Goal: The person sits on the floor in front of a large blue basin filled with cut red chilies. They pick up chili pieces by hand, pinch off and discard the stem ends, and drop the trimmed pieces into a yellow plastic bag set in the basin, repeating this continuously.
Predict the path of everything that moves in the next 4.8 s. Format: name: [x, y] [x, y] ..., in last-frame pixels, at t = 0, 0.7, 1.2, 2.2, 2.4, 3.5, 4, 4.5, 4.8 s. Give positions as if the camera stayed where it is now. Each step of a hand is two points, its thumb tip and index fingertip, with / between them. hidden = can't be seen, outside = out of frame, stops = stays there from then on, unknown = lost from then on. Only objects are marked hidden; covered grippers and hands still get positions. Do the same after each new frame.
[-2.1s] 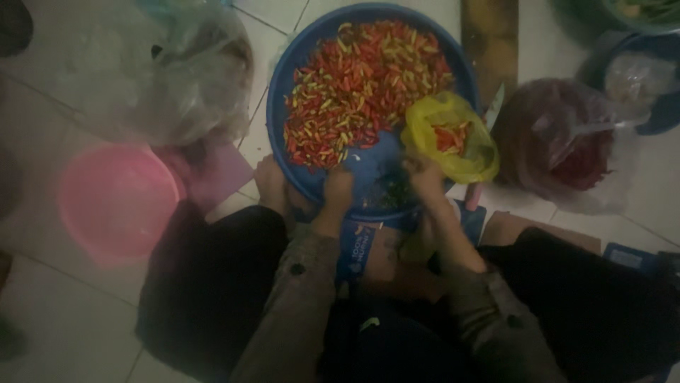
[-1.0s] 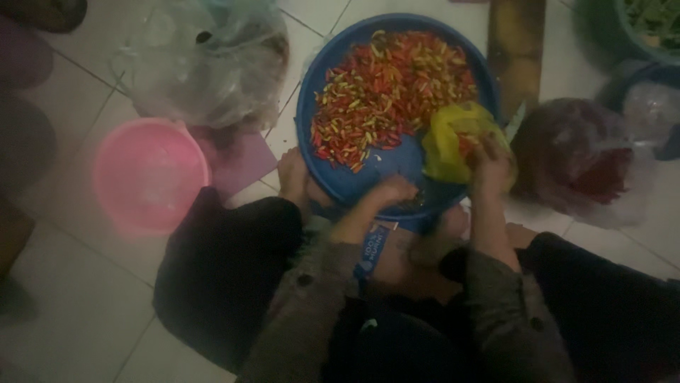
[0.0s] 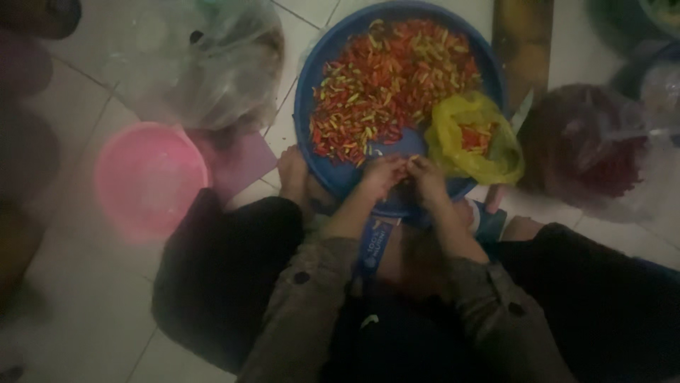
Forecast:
left hand: [405, 154]/[406, 147] [428, 169]/[431, 160] [387, 168]/[394, 161] [401, 189]/[403, 187] [399, 203]/[398, 201] [408, 178]/[409, 173] [411, 179]/[416, 181] [360, 149]/[359, 145] [356, 155]/[352, 151]
right hand: [406, 159]/[402, 159] [444, 139]/[442, 137] [482, 139]/[486, 129] [408, 174]/[402, 170] [423, 167]/[418, 162] [409, 167]/[407, 162] [474, 142]/[470, 136] [434, 163]/[434, 160] [405, 194]/[410, 183]

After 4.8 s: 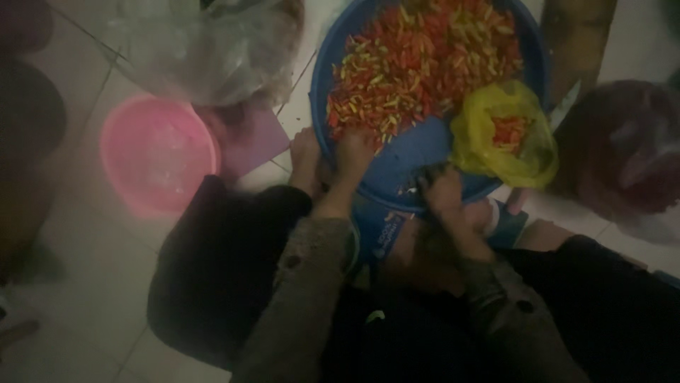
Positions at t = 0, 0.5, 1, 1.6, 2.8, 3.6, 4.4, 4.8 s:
left hand: [373, 136]/[370, 131] [393, 147]/[393, 145] [427, 140]/[425, 140] [392, 141]/[394, 133] [435, 178]/[440, 169] [414, 162]/[416, 162] [436, 159]/[430, 160] [429, 197]/[424, 190]
right hand: [421, 180]/[427, 168] [419, 178]/[420, 167] [425, 147]/[421, 142] [521, 128]/[529, 113] [447, 158]/[441, 151] [435, 164]/[429, 162] [441, 149]/[441, 143] [509, 130]/[510, 118]

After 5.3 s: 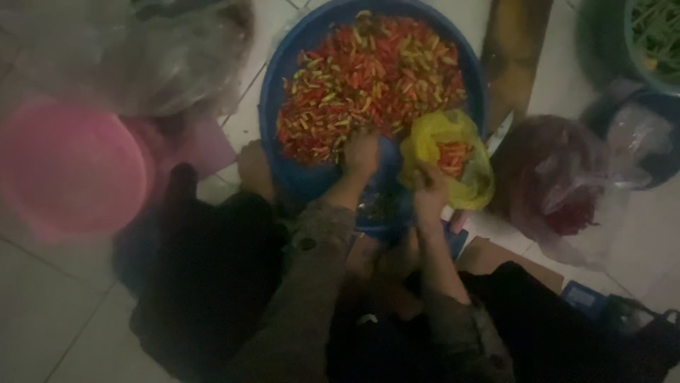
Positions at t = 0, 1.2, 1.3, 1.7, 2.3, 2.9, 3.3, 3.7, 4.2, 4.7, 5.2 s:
red chili pepper: hidden [394, 180] [391, 178] [453, 144] hidden hidden hidden hidden hidden hidden hidden
left hand: [371, 151]/[376, 131] [398, 177]/[390, 179] [394, 179]/[390, 177] [404, 176]/[402, 175] [367, 179]/[370, 185] [376, 150]/[374, 148] [397, 157]/[400, 163] [368, 219]/[367, 211] [356, 167]/[359, 171] [353, 149]/[358, 159] [357, 151]/[361, 149]
right hand: [416, 173]/[416, 165] [400, 163]/[396, 162] [399, 163]/[396, 159] [455, 143]/[452, 133] [372, 137]/[375, 125] [372, 159]/[377, 153] [415, 152]/[419, 152] [398, 140]/[402, 129] [370, 165]/[370, 161] [383, 158]/[382, 151] [361, 160]/[365, 151]

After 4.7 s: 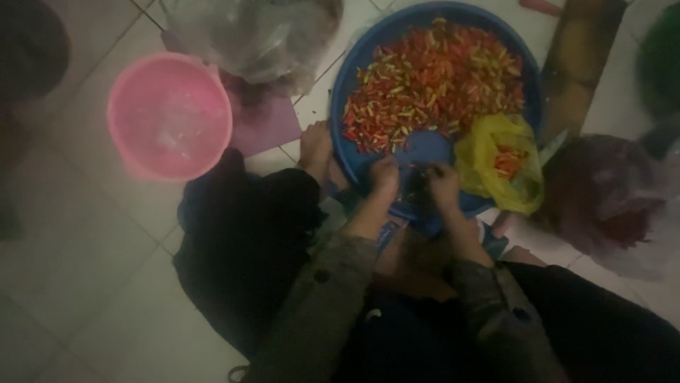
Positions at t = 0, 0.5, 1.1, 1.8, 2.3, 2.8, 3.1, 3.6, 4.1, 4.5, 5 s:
left hand: [399, 152]/[402, 162] [404, 153]/[408, 152] [444, 155]/[449, 159] [405, 170]/[407, 166] [398, 165]/[397, 161] [395, 162]/[397, 160] [415, 144]/[416, 150] [438, 150]/[431, 161] [402, 130]/[408, 130] [386, 146]/[389, 141] [440, 135]/[442, 137]
right hand: [426, 165]/[425, 158] [403, 164]/[408, 158] [446, 163]/[451, 142] [415, 155]/[417, 148] [410, 160]/[412, 153] [403, 148]/[407, 148] [416, 146]/[412, 142] [431, 161]/[431, 150] [472, 150]/[480, 147] [415, 180]/[416, 168] [437, 143]/[439, 129]

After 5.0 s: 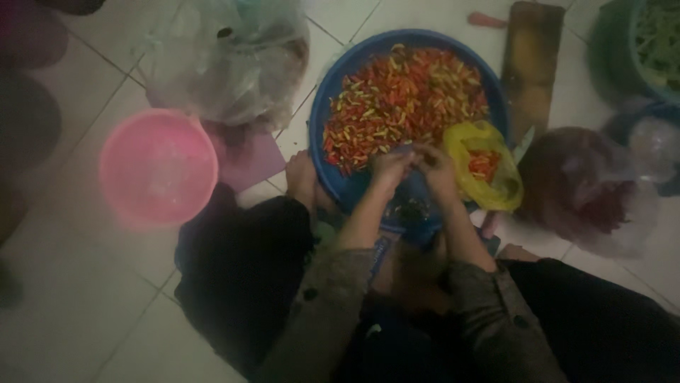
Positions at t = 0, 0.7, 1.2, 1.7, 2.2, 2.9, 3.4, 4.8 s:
left hand: [416, 148]/[418, 150] [416, 171]/[411, 160] [406, 162]/[406, 155] [351, 153]/[345, 143] [364, 162]/[364, 157] [411, 159]/[415, 170] [358, 159]/[360, 158] [383, 166]/[381, 160]
right hand: [415, 156]/[414, 142] [417, 172]/[417, 161] [461, 158]/[467, 143] [382, 177]/[384, 172] [381, 180]/[382, 178] [419, 159]/[418, 156] [414, 170]/[412, 165] [407, 172]/[409, 159]

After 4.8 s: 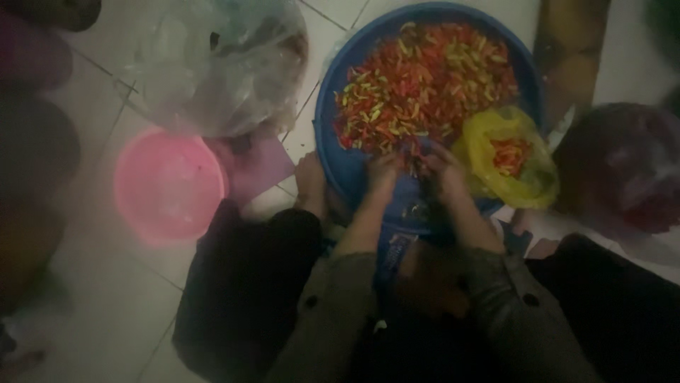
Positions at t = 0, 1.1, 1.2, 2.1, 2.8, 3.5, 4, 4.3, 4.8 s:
handful of red chilies: [395, 166] [386, 178] [389, 181] [416, 168] [410, 164] [376, 176] [386, 190] [397, 190] [408, 191]
left hand: [401, 153]/[400, 145] [391, 162]/[394, 159] [392, 163]/[393, 161] [425, 164]/[424, 159] [424, 166]/[423, 159] [378, 157]/[382, 146] [395, 165]/[398, 165] [409, 170]/[409, 167] [419, 185]/[420, 185]
right hand: [429, 157]/[430, 141] [415, 170]/[416, 163] [412, 169]/[414, 162] [427, 161]/[429, 151] [427, 158]/[425, 144] [401, 182]/[397, 173] [399, 165]/[399, 174] [406, 176]/[400, 168] [420, 184]/[414, 171]

